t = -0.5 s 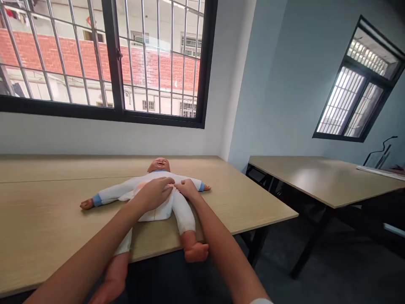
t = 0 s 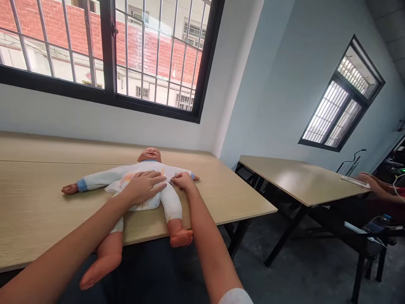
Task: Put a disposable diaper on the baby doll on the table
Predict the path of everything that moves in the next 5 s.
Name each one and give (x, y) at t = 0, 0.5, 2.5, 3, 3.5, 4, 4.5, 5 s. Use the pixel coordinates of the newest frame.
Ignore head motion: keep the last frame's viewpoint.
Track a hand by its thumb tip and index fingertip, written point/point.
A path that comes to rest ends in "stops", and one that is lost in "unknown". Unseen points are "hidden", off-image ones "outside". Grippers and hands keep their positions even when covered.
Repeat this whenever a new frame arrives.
left hand: (165, 184)/(169, 179) (168, 183)/(161, 187) unknown
right hand: (172, 180)/(174, 183) (169, 182)/(173, 185) (170, 188)/(169, 188) unknown

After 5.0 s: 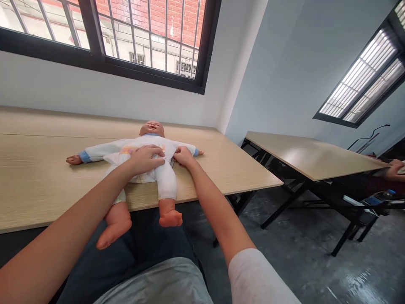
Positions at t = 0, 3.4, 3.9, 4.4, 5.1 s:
left hand: (164, 160)/(164, 158) (165, 158)/(165, 159) (165, 158)/(164, 160) (165, 157)/(164, 159) (170, 155)/(172, 151)

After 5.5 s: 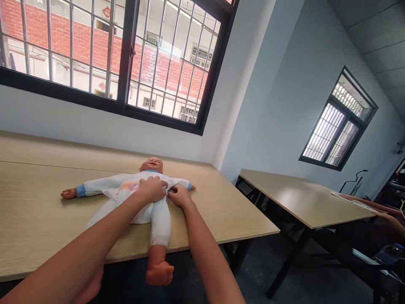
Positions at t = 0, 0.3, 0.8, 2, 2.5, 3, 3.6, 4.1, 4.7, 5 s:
right hand: (169, 194)/(169, 192) (169, 195)/(169, 196) (167, 192)/(168, 188) (170, 193)/(170, 191) (169, 192)/(173, 193) (172, 188)/(178, 189) (165, 192)/(173, 193) (168, 192)/(174, 194) (172, 189)/(176, 191) (170, 191)/(173, 192)

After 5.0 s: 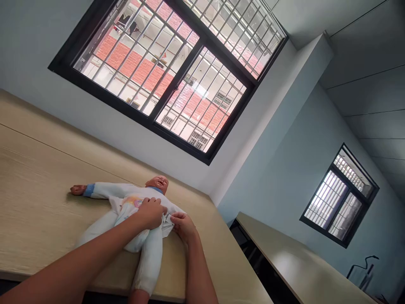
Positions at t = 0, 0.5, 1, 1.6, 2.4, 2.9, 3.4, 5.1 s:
white printed disposable diaper: (137, 231) (136, 232) (136, 232) (135, 231) (135, 229) (135, 231) (146, 219) (136, 231)
left hand: (158, 216)/(166, 215) (160, 216)/(166, 214) (160, 217)/(165, 214) (160, 217)/(165, 214) (161, 212)/(168, 206) (160, 215)/(166, 217) (167, 211)/(165, 210) (168, 223)/(163, 227)

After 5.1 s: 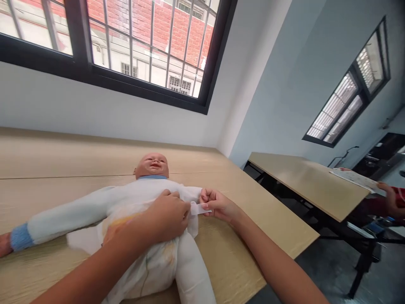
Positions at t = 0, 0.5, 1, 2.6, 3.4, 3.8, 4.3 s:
white printed disposable diaper: (146, 253) (144, 253) (143, 251) (143, 243) (155, 240) (157, 236) (151, 239)
left hand: (186, 217)/(183, 221) (194, 228)/(193, 176) (144, 177)/(145, 180) (109, 262)/(88, 257) (105, 218)/(115, 212) (115, 204)/(112, 208) (106, 209)/(96, 213)
right hand: (203, 208)/(207, 201) (183, 207)/(187, 198) (177, 194)/(182, 191) (107, 208)/(124, 200) (117, 212)/(119, 205) (118, 210)/(123, 205) (114, 200)/(132, 191)

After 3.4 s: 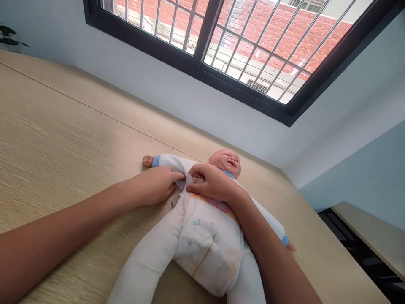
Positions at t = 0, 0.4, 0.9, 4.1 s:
white printed disposable diaper: (208, 236) (208, 233) (211, 236) (207, 258)
left hand: (176, 187)/(181, 186) (184, 179)/(180, 181) (185, 181)/(176, 180) (206, 248)/(198, 208)
right hand: (189, 188)/(191, 183) (191, 188)/(193, 184) (194, 177)/(209, 178) (242, 248)/(237, 228)

